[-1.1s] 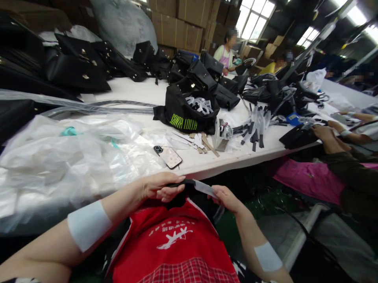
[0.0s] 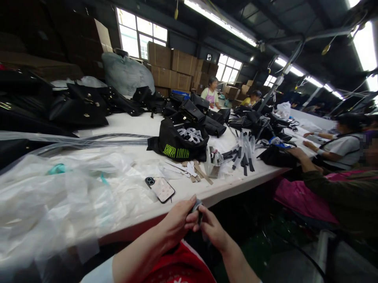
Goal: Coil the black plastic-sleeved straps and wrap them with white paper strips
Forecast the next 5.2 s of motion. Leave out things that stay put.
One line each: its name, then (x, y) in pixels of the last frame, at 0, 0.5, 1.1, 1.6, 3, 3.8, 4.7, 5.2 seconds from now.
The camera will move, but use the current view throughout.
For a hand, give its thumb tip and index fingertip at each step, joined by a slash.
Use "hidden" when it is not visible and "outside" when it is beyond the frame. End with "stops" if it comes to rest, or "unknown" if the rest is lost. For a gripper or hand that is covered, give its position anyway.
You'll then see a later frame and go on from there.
black plastic-sleeved strap: (198, 209) (208, 214) (196, 219) (197, 218) (185, 189) (185, 207) (183, 235) (173, 257)
left hand: (197, 193)/(203, 208) (199, 221)/(198, 232) (193, 202)/(192, 207) (196, 202)/(196, 223) (188, 180)/(188, 184) (181, 185)/(186, 208) (185, 214)/(188, 217) (181, 235)/(181, 244)
right hand: (195, 220)/(190, 213) (213, 215)/(211, 220) (199, 242)/(192, 254) (197, 227)/(193, 223) (192, 216)/(187, 223) (194, 205)/(183, 211) (185, 236)/(183, 231) (184, 216)/(184, 220)

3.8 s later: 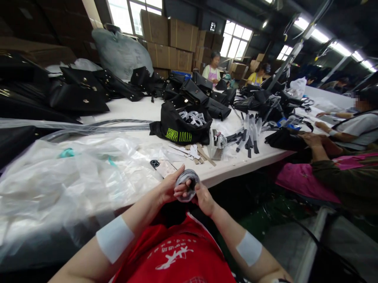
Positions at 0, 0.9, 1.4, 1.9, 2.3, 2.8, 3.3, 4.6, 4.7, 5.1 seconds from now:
black plastic-sleeved strap: (187, 185) (186, 208) (178, 226) (177, 224) (177, 225) (180, 226) stops
white paper strip: hidden hidden hidden hidden hidden (186, 167) (189, 166) (191, 159) (191, 156) (192, 159)
left hand: (183, 165)/(188, 185) (188, 191)/(191, 194) (185, 209)/(186, 216) stops
right hand: (196, 183)/(186, 189) (189, 210)/(187, 206) (187, 193)/(188, 197) (194, 156)/(194, 154) (200, 152)/(201, 155) (197, 171)/(198, 172) (199, 167)/(199, 168) (201, 161)/(199, 159) (201, 159)/(200, 159) (197, 172)/(192, 162)

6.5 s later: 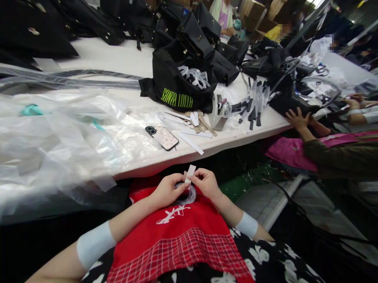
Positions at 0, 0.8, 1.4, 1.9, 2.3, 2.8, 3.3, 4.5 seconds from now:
black plastic-sleeved strap: (185, 193) (188, 193) (187, 193) (187, 174) (189, 176) (192, 180) (183, 161) (175, 154)
white paper strip: (190, 174) (191, 177) (189, 186) (188, 171) (189, 174) (193, 177) (185, 160) (177, 155)
small piece of clear tape: hidden hidden hidden hidden hidden (223, 123) (201, 147) (177, 155)
left hand: (189, 184)/(190, 186) (190, 184)/(185, 182) (191, 188)/(188, 185) (191, 169)/(188, 169) (192, 172)/(190, 173) (196, 176)/(193, 176) (187, 162)/(183, 158) (178, 159)/(179, 154)
right hand: (190, 173)/(194, 180) (191, 181)/(188, 182) (191, 183)/(189, 184) (207, 157)/(203, 148) (224, 110)/(223, 115) (222, 122)/(222, 127) (207, 143)/(204, 146) (178, 162)/(172, 154)

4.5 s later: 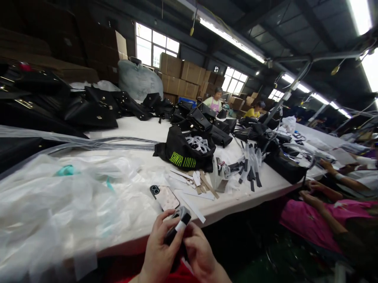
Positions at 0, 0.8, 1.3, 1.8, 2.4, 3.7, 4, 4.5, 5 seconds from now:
black plastic-sleeved strap: (179, 225) (196, 142) hidden hidden hidden hidden hidden hidden hidden
black plastic-sleeved strap: hidden hidden (117, 143) (125, 136) (134, 127) outside outside (207, 278) (207, 269)
white paper strip: (194, 208) (194, 208) (194, 208) (193, 207) (193, 194) (196, 202) stops
left hand: (181, 231)/(183, 224) (142, 168)/(142, 168) (141, 147)/(141, 146) unknown
right hand: (181, 236)/(176, 225) (195, 143)/(197, 141) (197, 227)/(194, 228) (199, 215)/(199, 209) (197, 200)/(196, 202) unknown

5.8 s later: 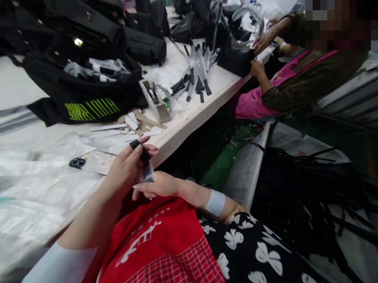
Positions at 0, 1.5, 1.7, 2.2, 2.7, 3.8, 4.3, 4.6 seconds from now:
black plastic-sleeved strap: (146, 167) (121, 188) (122, 190) (127, 175) (73, 173) (133, 169) (86, 161) (108, 171)
left hand: (145, 144)/(149, 138) (108, 170)/(133, 180) (93, 172)/(120, 168) (83, 161)/(104, 191) unknown

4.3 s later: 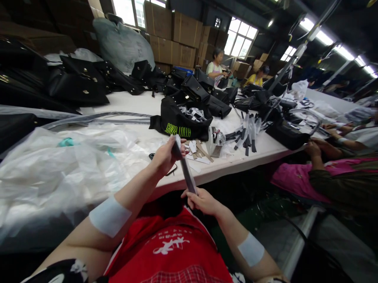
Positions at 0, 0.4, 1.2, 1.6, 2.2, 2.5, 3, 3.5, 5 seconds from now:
black plastic-sleeved strap: (183, 161) (190, 173) (183, 176) (186, 213) (178, 222) (176, 221) (176, 218) stops
white paper strip: (191, 164) (191, 164) (191, 164) (191, 164) (191, 164) (191, 164) (185, 161) (185, 161) (193, 219)
left hand: (174, 134)/(184, 143) (196, 183)/(190, 184) (177, 160)/(188, 175) (189, 197)/(194, 191) (182, 205)/(186, 209) (181, 205)/(185, 210) (180, 201)/(183, 208) (179, 200)/(182, 206) (179, 198)/(183, 205)
right hand: (188, 192)/(184, 197) (205, 177)/(202, 183) unknown

